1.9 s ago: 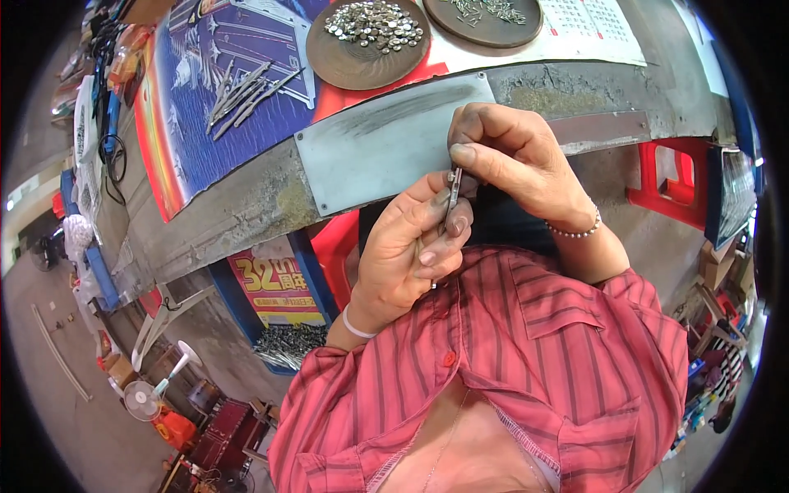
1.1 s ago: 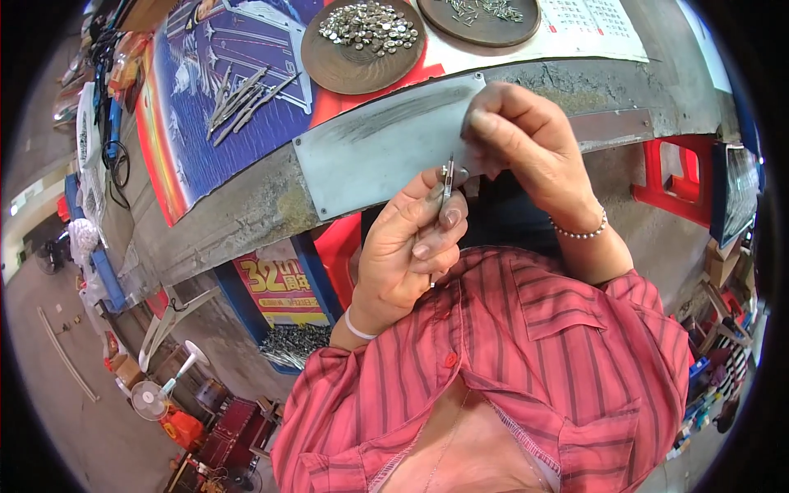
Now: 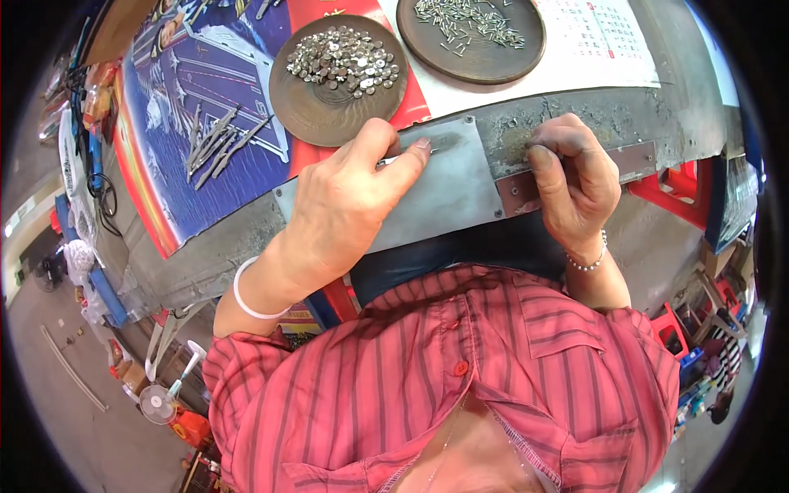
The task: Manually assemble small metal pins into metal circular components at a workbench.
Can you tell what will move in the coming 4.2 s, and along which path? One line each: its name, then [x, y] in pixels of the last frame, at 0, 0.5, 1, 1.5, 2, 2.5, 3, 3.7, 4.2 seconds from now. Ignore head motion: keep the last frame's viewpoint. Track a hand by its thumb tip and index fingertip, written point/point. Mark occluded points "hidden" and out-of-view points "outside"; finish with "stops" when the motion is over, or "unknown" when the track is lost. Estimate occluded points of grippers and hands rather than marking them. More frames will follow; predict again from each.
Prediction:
slim metal ruling pen: [394, 158] [384, 166] [391, 160] [403, 231] [414, 246] [419, 252] [411, 250] [419, 260] [417, 250]
left hand: [395, 174]/[417, 152] [364, 181]/[393, 159] [374, 179]/[399, 159] [392, 249]/[396, 201] [414, 265]/[397, 231] [418, 266]/[399, 231] [414, 260]/[399, 224] [413, 280]/[401, 249] [414, 272]/[405, 242]
right hand: [526, 148]/[536, 146] [517, 162]/[532, 158] [514, 153]/[525, 149] [428, 240]/[437, 225] [411, 242]/[427, 235] [413, 221]/[416, 227] [402, 229]/[422, 213] [421, 252]/[426, 249] [418, 254]/[427, 248]

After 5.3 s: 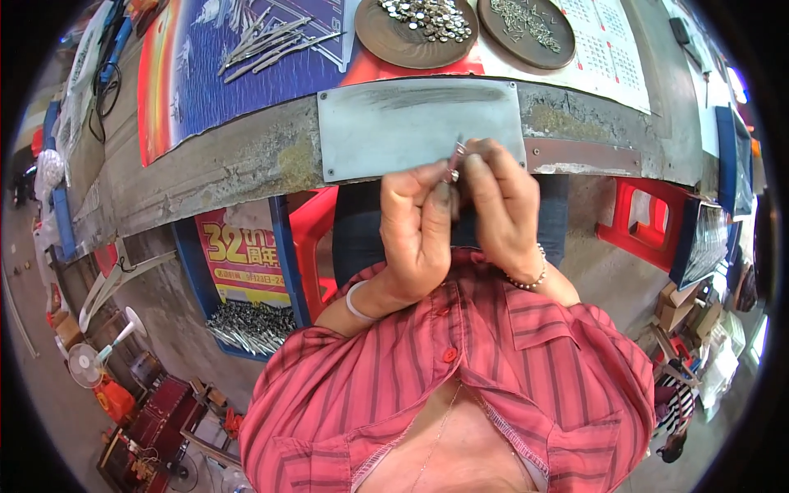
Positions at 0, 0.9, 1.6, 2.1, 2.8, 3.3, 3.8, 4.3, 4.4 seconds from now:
slim metal ruling pen: [454, 166] [476, 182] [425, 179] [448, 189] [309, 263] [281, 354] [226, 337] hidden hidden
left hand: [447, 198]/[440, 167] [463, 216]/[460, 160] [415, 210]/[411, 162] [437, 211]/[435, 172] [318, 280]/[307, 266] [281, 343]/[274, 339] [223, 322]/[216, 313] [251, 321]/[258, 314] [254, 323]/[262, 316]
right hand: [453, 172]/[455, 170] [487, 176]/[484, 173] [439, 188]/[434, 185] [465, 168]/[458, 155] [373, 209]/[370, 190] [344, 245]/[350, 232] [421, 189]/[427, 179] [440, 173]/[440, 168] [438, 171]/[439, 166]

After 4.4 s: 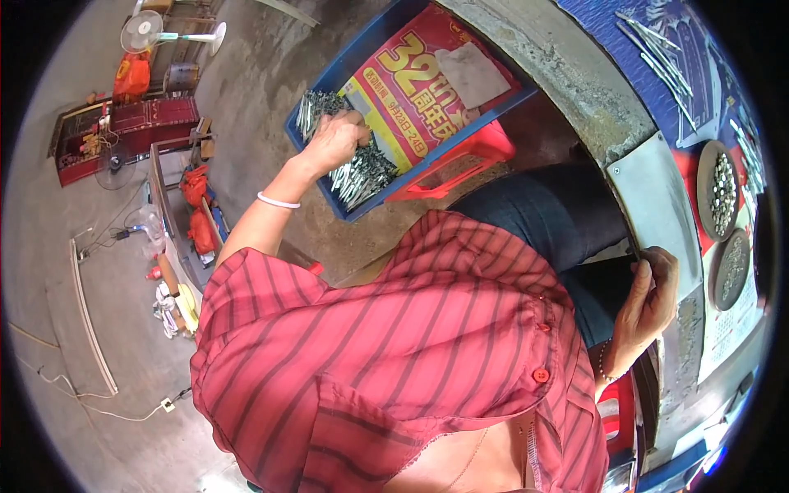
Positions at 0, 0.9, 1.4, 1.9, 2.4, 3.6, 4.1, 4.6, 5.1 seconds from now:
slim metal ruling pen: hidden [670, 43] [672, 16] [646, 317] [640, 296] [651, 287] [650, 307] [649, 296] [654, 274]
small metal pin: hidden hidden hidden hidden hidden [714, 290] [657, 307] [652, 297] hidden
left hand: [350, 137]/[362, 141] [659, 47]/[667, 41] [670, 24]/[671, 25] [636, 312]/[649, 311] [632, 302]/[644, 297] [640, 290]/[651, 287] [634, 291]/[652, 293] [633, 283]/[649, 285] [642, 263]/[662, 263]
right hand: [647, 260]/[647, 257] [643, 265]/[648, 268] [679, 302]/[683, 302] [736, 272]/[743, 253] [743, 282]/[742, 281] [720, 300]/[722, 285] [671, 302]/[661, 296] [663, 292]/[652, 292] [643, 294]/[664, 292]

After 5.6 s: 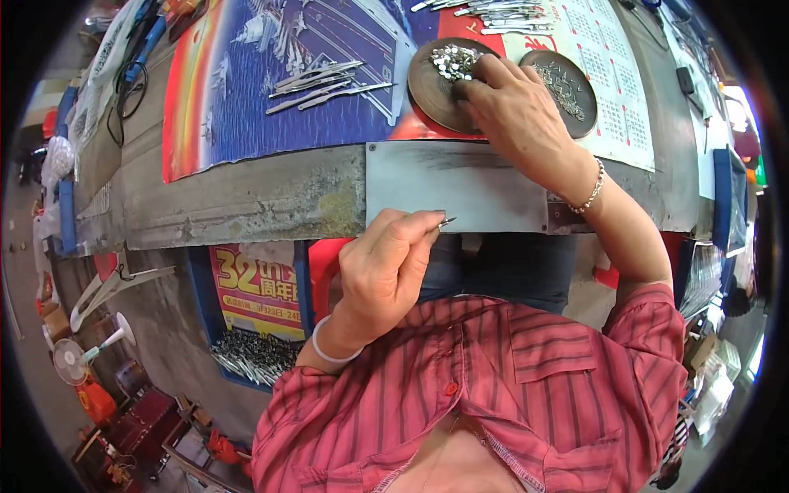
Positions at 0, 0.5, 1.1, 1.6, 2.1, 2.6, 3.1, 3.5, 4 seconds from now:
slim metal ruling pen: [439, 223] [425, 219] [478, 219] [493, 224] [498, 241] [515, 242] [498, 239] [490, 229] [461, 192]
small round metal nut: hidden hidden [481, 224] [496, 226] [505, 237] [517, 244] [503, 236] [494, 225] hidden
left hand: [429, 230]/[437, 215] [424, 233]/[430, 209] [470, 243]/[477, 204] [481, 251]/[487, 214] [492, 265]/[503, 234] [497, 260]/[512, 235] [490, 261]/[492, 235] [478, 249]/[479, 223] [462, 203]/[477, 185]
right hand: [476, 106]/[483, 104] [480, 168]/[488, 158] [484, 236]/[496, 223] [495, 237]/[512, 231] [513, 242]/[513, 232] [499, 249]/[511, 248] [512, 211]/[578, 159] [503, 222]/[561, 161] [577, 187]/[580, 186]

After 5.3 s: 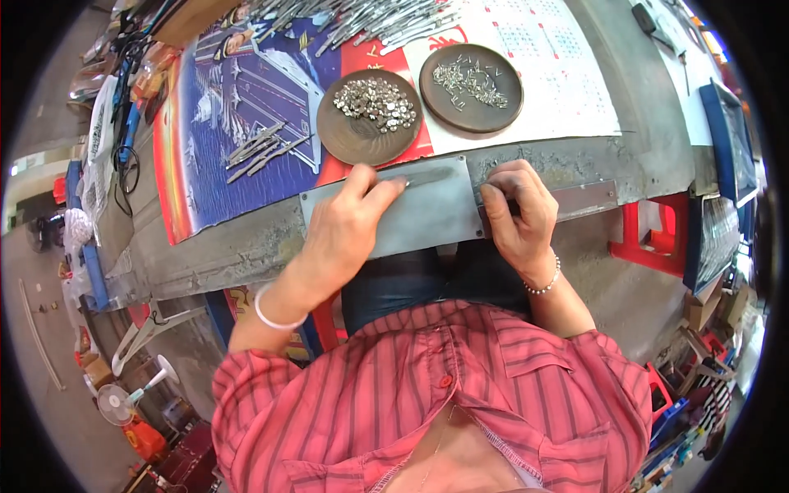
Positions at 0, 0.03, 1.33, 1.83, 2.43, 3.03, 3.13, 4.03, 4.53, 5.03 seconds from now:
slim metal ruling pen: [399, 186] [399, 189] [400, 252] [410, 254] [413, 250] [372, 281] [354, 286] [268, 399] hidden hidden
left hand: [383, 206]/[402, 187] [383, 212]/[401, 192] [403, 265]/[397, 232] [402, 273]/[398, 244] [405, 263]/[400, 241] [363, 312]/[336, 292] [346, 320]/[323, 303] [265, 389]/[260, 386] [233, 265]/[228, 253] [283, 142]/[278, 138]
right hand: [480, 187]/[495, 189] [478, 192]/[492, 193] [397, 248]/[417, 228] [412, 254]/[416, 244] [431, 247]/[424, 235] [382, 256]/[380, 226] [367, 265]/[366, 235] [340, 306]/[348, 287] [443, 214]/[441, 213] [435, 228]/[438, 223]

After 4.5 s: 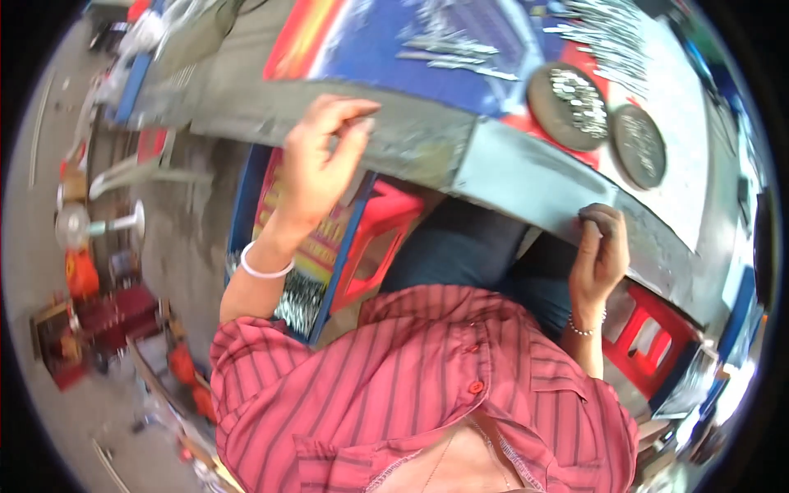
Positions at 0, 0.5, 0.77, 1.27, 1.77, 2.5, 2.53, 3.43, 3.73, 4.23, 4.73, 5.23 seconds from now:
slim metal ruling pen: hidden [492, 65] [479, 100] [522, 262] [562, 252] [588, 259] [586, 261] [530, 181] [519, 179] [521, 176] [528, 184] [569, 212]
small metal pin: hidden hidden hidden hidden [662, 143] [589, 256] [588, 256] hidden hidden hidden hidden hidden
left hand: [364, 125]/[370, 110] [492, 66]/[492, 60] [478, 98]/[477, 92] [522, 269]/[532, 258] [553, 257]/[564, 246] [571, 256]/[583, 247] [569, 257]/[582, 247] [523, 185]/[535, 175] [513, 186]/[523, 174] [513, 191]/[527, 173] [518, 196]/[533, 180] [551, 228]/[572, 205]
right hand: [588, 222]/[586, 221] [575, 229]/[583, 226] [622, 219]/[629, 215] [644, 150]/[652, 148] [662, 149]/[653, 153] [596, 252]/[598, 254] [593, 253]/[598, 254] [580, 160]/[587, 134] [581, 163]/[590, 159] [593, 162]/[592, 152] [572, 214]/[587, 205] [564, 233]/[585, 229]

